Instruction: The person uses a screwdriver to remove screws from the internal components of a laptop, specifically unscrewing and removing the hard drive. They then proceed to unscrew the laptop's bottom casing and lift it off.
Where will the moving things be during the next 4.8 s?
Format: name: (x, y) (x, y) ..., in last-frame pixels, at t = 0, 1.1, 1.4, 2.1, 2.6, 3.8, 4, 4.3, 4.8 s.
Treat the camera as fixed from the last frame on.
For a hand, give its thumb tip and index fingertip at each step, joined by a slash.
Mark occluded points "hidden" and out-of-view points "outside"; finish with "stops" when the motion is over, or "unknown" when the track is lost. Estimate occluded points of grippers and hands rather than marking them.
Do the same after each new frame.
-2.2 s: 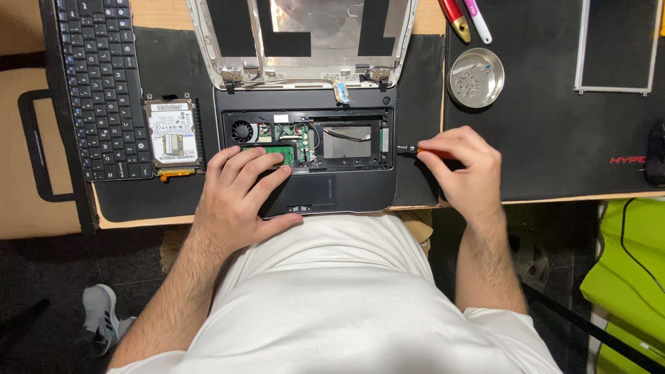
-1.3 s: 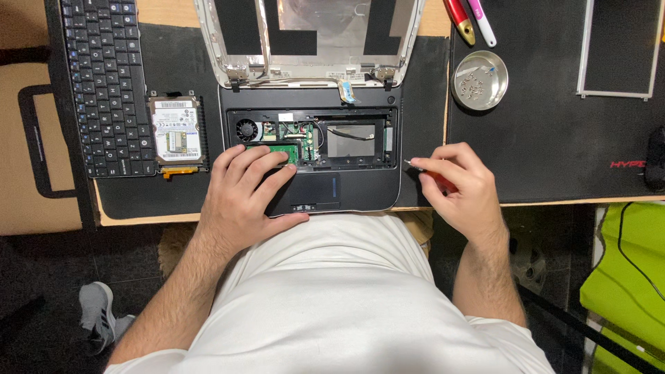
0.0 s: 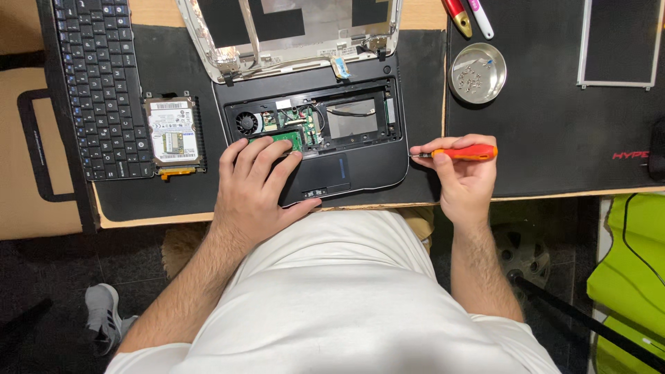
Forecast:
orange-red screwdriver: (459, 153) (458, 149) (449, 156) (456, 158) (449, 162) (437, 188) (439, 194) (437, 190) (438, 187)
right hand: (440, 150)/(459, 143) (428, 150)/(448, 140) (416, 153)/(437, 149) (427, 157)/(447, 157) (430, 152)/(429, 153) (423, 178)/(414, 170) (425, 182)/(418, 178) (422, 178)/(417, 173) (424, 176)/(420, 171)

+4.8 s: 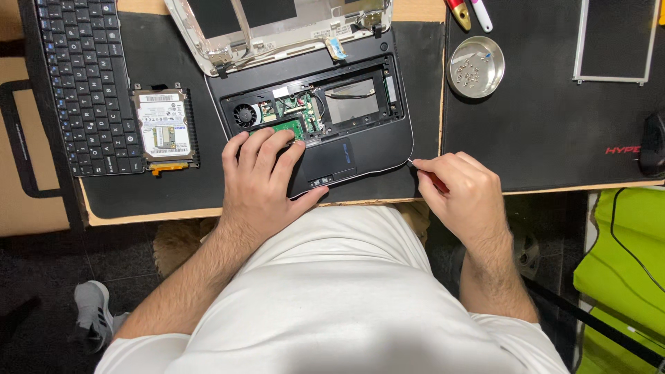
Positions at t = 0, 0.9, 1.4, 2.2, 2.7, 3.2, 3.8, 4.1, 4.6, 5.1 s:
orange-red screwdriver: (436, 182) hidden hidden hidden (430, 178) (436, 186) (361, 194) (354, 184) (336, 190) (333, 187)
left hand: (327, 184)/(303, 145) (326, 186)/(304, 145) (327, 186)/(304, 147) (327, 185)/(304, 146) (326, 185)/(304, 146) (309, 194)/(281, 154) (312, 194)/(312, 181) (319, 200)/(317, 196) (283, 202)/(259, 169) (284, 201)/(261, 170)
right hand: (423, 170)/(418, 166) (419, 168)/(420, 172) (432, 164)/(429, 166) (428, 158)/(427, 158) (416, 167)/(415, 166) (422, 175)/(412, 168) (336, 197)/(347, 187) (334, 195)/(350, 174) (316, 195)/(334, 182) (314, 192)/(328, 180)

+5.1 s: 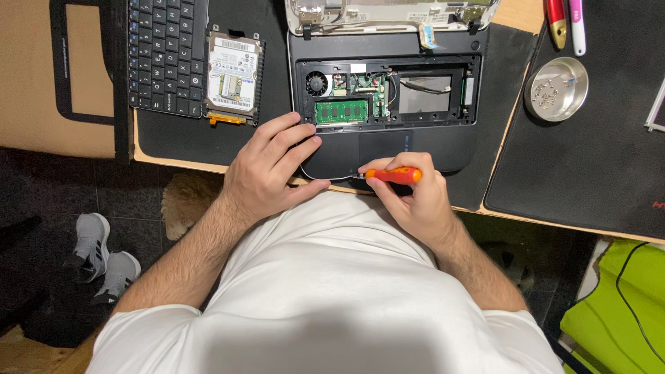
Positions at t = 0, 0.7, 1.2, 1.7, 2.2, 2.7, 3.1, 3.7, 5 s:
orange-red screwdriver: (391, 176) (381, 188) (378, 211) (379, 209) (395, 206) (311, 128) (307, 125) (305, 128) (252, 141)
left hand: (335, 178)/(323, 141) (334, 176)/(322, 141) (335, 178)/(323, 140) (334, 175)/(322, 143) (334, 176)/(304, 124) (327, 177)/(282, 109) (326, 177)/(281, 108) (325, 178)/(282, 107) (323, 184)/(253, 116)
right hand: (369, 176)/(389, 167) (361, 185)/(375, 177) (360, 207)/(378, 210) (364, 201)/(365, 198) (360, 197)/(369, 199) (311, 139)/(320, 119) (309, 137)/(316, 116) (306, 139)/(312, 119) (276, 152)/(267, 127)

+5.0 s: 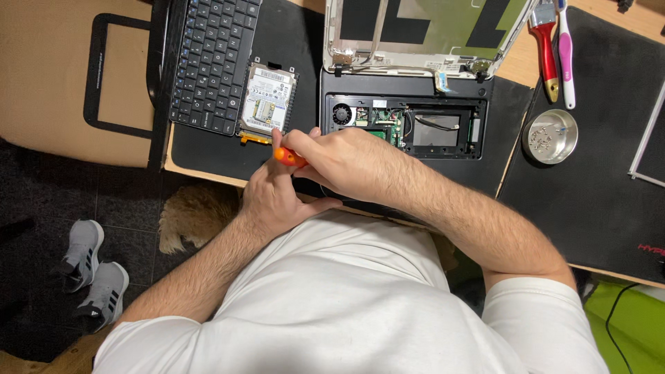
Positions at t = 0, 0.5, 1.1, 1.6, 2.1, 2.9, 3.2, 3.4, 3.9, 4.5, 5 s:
orange-red screwdriver: (290, 158) (386, 128) (520, 149) stops
open, partly disassembled laptop: (404, 101) (404, 101) (404, 101) (404, 101) (404, 101) (404, 101) (412, 104) (418, 106) (461, 105) stops
black laptop palm rest casing: (407, 154) (407, 154) (407, 154) (405, 157) (405, 157) (406, 162) (392, 171) (388, 172) (390, 175) (392, 181) (399, 198)
left hand: (336, 205)/(279, 137) (344, 200)/(289, 132) (347, 200)/(300, 138) (346, 202)/(303, 135) (345, 205)/(310, 138) (341, 206)/(316, 141) (323, 203)/(306, 143) (320, 203)/(302, 143) (327, 211)/(301, 144) (328, 219)/(302, 148) (331, 231)/(309, 159)
right hand: (301, 171)/(295, 147) (379, 151)/(380, 120) (473, 162)/(504, 140) (426, 203)/(430, 155) (428, 203)/(431, 158) (426, 206)/(425, 162) (404, 220)/(408, 176) (401, 225)/(405, 178) (410, 226)/(409, 179) (407, 237)/(410, 187) (409, 249)/(417, 201)

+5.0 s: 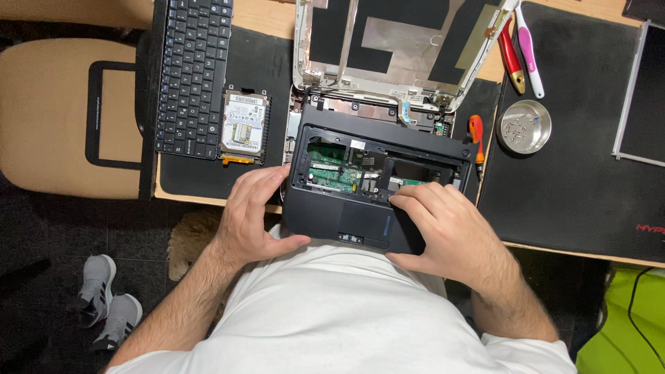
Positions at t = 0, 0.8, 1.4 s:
black laptop palm rest casing: (370, 202) (371, 181) (372, 224)
left hand: (314, 240)/(284, 173) (286, 198)/(288, 193) (295, 187)/(299, 180)
right hand: (394, 252)/(395, 203) (427, 214)/(498, 191) (432, 202)/(446, 199)

